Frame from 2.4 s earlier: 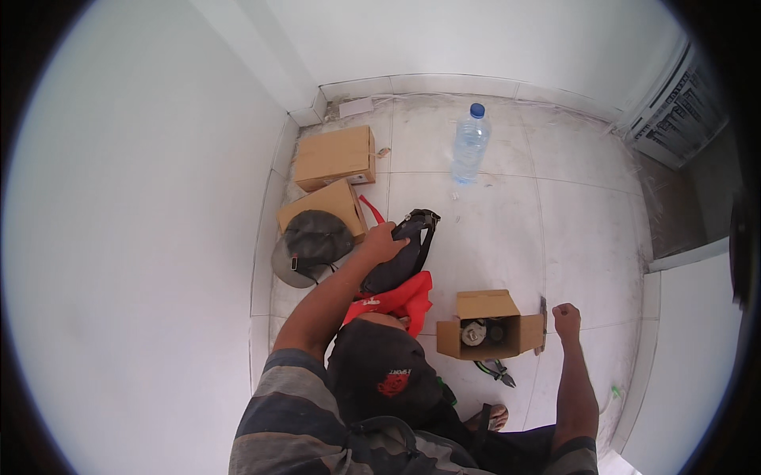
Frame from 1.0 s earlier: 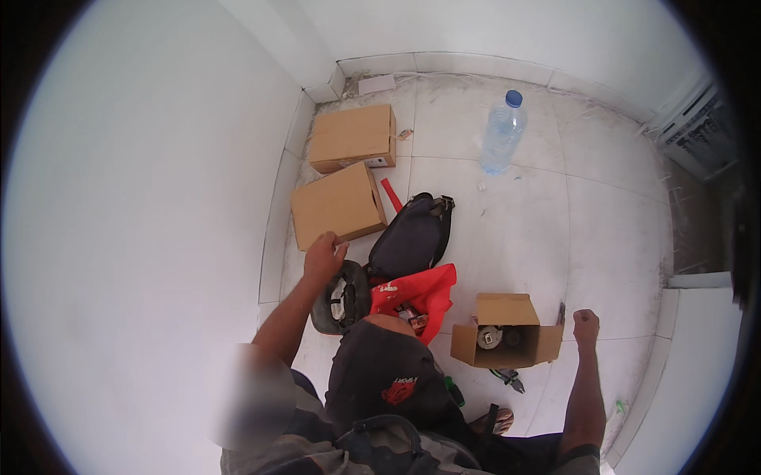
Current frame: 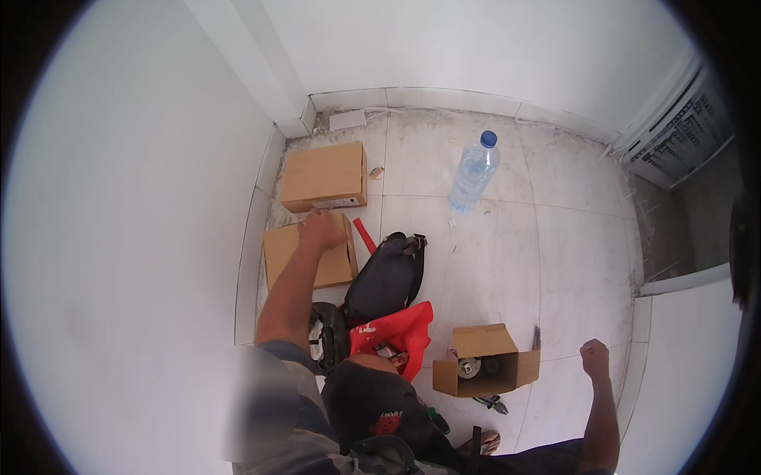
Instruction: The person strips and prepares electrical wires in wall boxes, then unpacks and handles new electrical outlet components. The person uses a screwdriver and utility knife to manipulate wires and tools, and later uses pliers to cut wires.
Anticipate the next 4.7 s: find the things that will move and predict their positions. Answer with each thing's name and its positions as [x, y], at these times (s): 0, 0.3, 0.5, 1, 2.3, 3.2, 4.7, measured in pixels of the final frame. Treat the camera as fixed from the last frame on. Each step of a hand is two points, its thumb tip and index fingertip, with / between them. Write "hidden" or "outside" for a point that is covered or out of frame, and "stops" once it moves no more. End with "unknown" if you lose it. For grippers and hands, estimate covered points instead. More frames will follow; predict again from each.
cardboard box with dividers: [309, 253] [311, 265] [307, 260] [314, 261] [329, 263] stops
white wall switch: hidden hidden hidden [339, 258] [464, 310] outside outside
clear plastic wrapper: hidden hidden hidden hidden [467, 340] outside hidden
left hand: [345, 237]/[325, 213] [345, 255]/[328, 228] [340, 251]/[317, 226] [336, 355]/[319, 343] [431, 336]/[440, 332] outside outside
right hand: [583, 347]/[584, 348] [579, 361]/[580, 362] [576, 358]/[577, 359] [567, 361]/[569, 361] [494, 351]/[510, 291] outside outside

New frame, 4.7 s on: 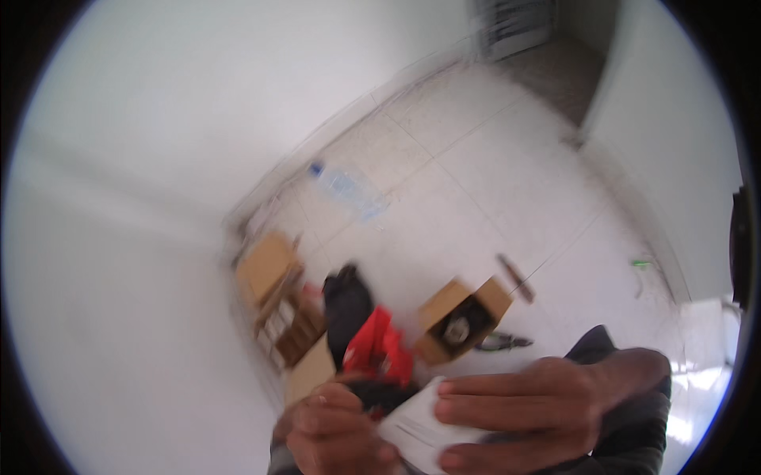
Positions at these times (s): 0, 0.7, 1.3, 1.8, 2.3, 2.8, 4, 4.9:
white wall switch: [430, 427] [436, 392] [429, 296] [442, 302] [456, 271] [458, 268] [437, 288] [440, 291]
clear plastic wrapper: hidden [460, 428] [490, 301] [446, 299] [462, 294] [466, 295] [446, 306] [451, 308]
left hand: [407, 465]/[384, 458] [393, 316]/[422, 319] [382, 270]/[410, 274] [415, 269]/[428, 280] [394, 252]/[402, 279] [414, 258]/[417, 280] [419, 255]/[422, 255] [449, 275]/[433, 259]
right hand: [462, 471]/[452, 461] [450, 416]/[434, 383] [467, 328]/[469, 299] [468, 306]/[465, 288] [484, 269]/[489, 271] [485, 260]/[490, 270] [458, 311]/[466, 300] [463, 291]/[466, 281]

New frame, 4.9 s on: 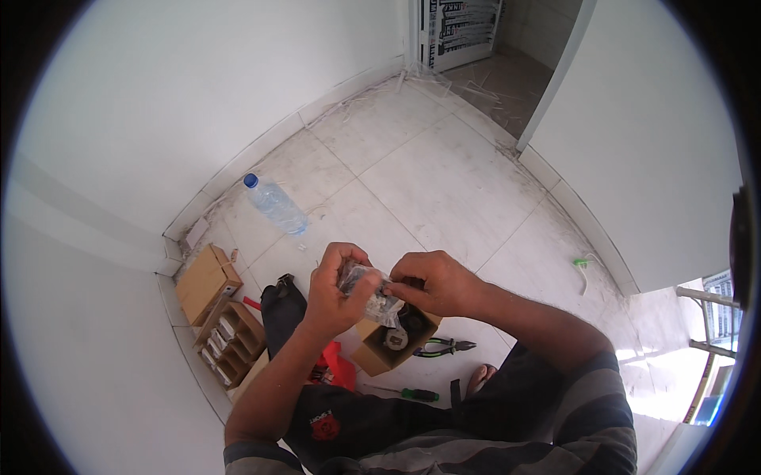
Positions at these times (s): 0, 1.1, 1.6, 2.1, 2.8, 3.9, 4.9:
white wall switch: [370, 291] [395, 240] [399, 286] [419, 322] [432, 318] [576, 285] [593, 301]
left hand: [377, 275]/[360, 259] [362, 260]/[337, 225] [395, 299]/[373, 246] [399, 338]/[387, 275] [401, 327]/[398, 284] [361, 281]/[356, 273] [244, 378]/[240, 382]
right hand: [392, 291]/[395, 281] [416, 238]/[417, 248] [394, 298]/[379, 259] [382, 310]/[385, 297] [395, 288]/[396, 285] [576, 278]/[580, 279] [596, 294]/[607, 291]

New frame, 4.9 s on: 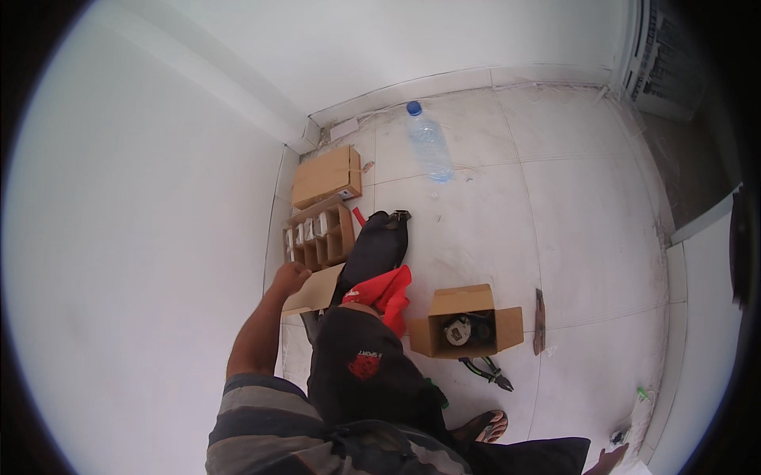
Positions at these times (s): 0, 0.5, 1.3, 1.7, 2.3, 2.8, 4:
white wall switch: [289, 254] [289, 254] [289, 254] [289, 254] [289, 254] [288, 260] [434, 289]
clear plastic wrapper: hidden hidden hidden hidden hidden [299, 263] [455, 271]
left hand: [309, 274]/[304, 274] [319, 252]/[316, 253] [328, 224]/[327, 227] [315, 228]/[317, 229] [301, 256]/[298, 257] [293, 262]/[293, 263] [437, 273]/[446, 251]
right hand: [625, 432]/[633, 438] [643, 431]/[662, 419] [654, 370]/[659, 365] [652, 359]/[655, 354] [650, 349]/[652, 345] [641, 355]/[643, 351] [481, 256]/[483, 250]

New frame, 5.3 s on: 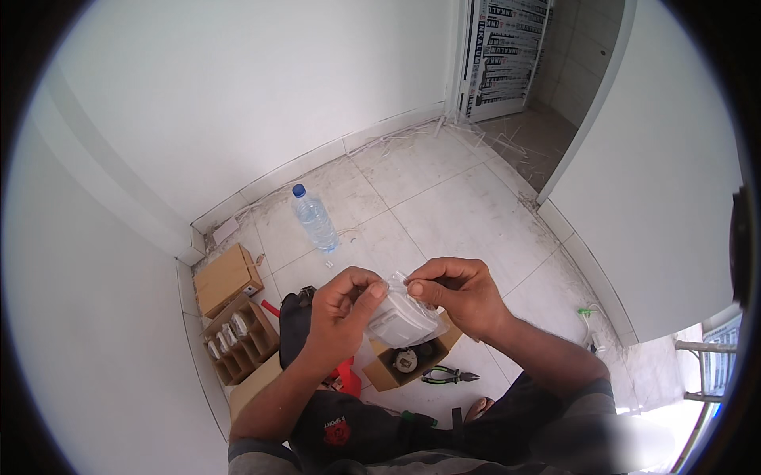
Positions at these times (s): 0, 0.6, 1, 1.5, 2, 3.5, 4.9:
white wall switch: [402, 316] [399, 314] [397, 314] [383, 317] [374, 385] hidden [387, 292]
clear plastic wrapper: [398, 303] [399, 305] [402, 315] [395, 325] [379, 385] hidden [443, 340]
left hand: [381, 292]/[385, 288] [387, 301]/[386, 289] [395, 289]/[393, 278] [388, 302]/[383, 279] [387, 461]/[378, 457] [376, 464]/[379, 458] [355, 268]/[367, 270]
right hand: [412, 293]/[407, 286] [414, 303]/[411, 291] [402, 324]/[399, 280] [421, 305]/[412, 296] [414, 460]/[422, 451] [454, 465]/[457, 458] [414, 291]/[412, 287]

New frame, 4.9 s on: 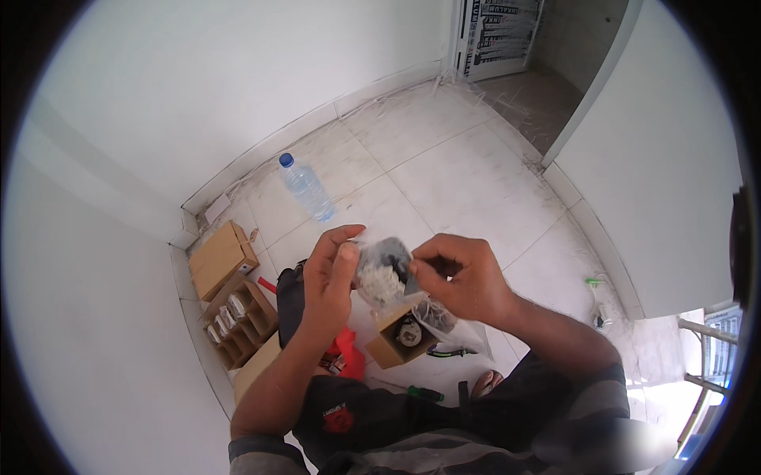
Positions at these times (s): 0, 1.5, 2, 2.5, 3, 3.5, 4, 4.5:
white wall switch: [384, 273] [416, 294] [422, 308] [427, 321] [418, 310] [422, 301] [418, 316] [423, 316]
clear plastic wrapper: [449, 324] [389, 222] stops
left hand: [347, 244]/[361, 246] [389, 285]/[416, 253] [400, 290]/[429, 276] [430, 338]/[444, 295] [409, 307]/[427, 273] [428, 337]/[420, 257] [430, 357]/[430, 273] [430, 354]/[436, 285]
right hand: [415, 268]/[413, 263] [414, 302]/[401, 267] [423, 300]/[416, 279] [430, 309]/[432, 305] [422, 304]/[415, 285] [409, 303]/[420, 280] [417, 313]/[422, 302] [427, 302]/[434, 303]

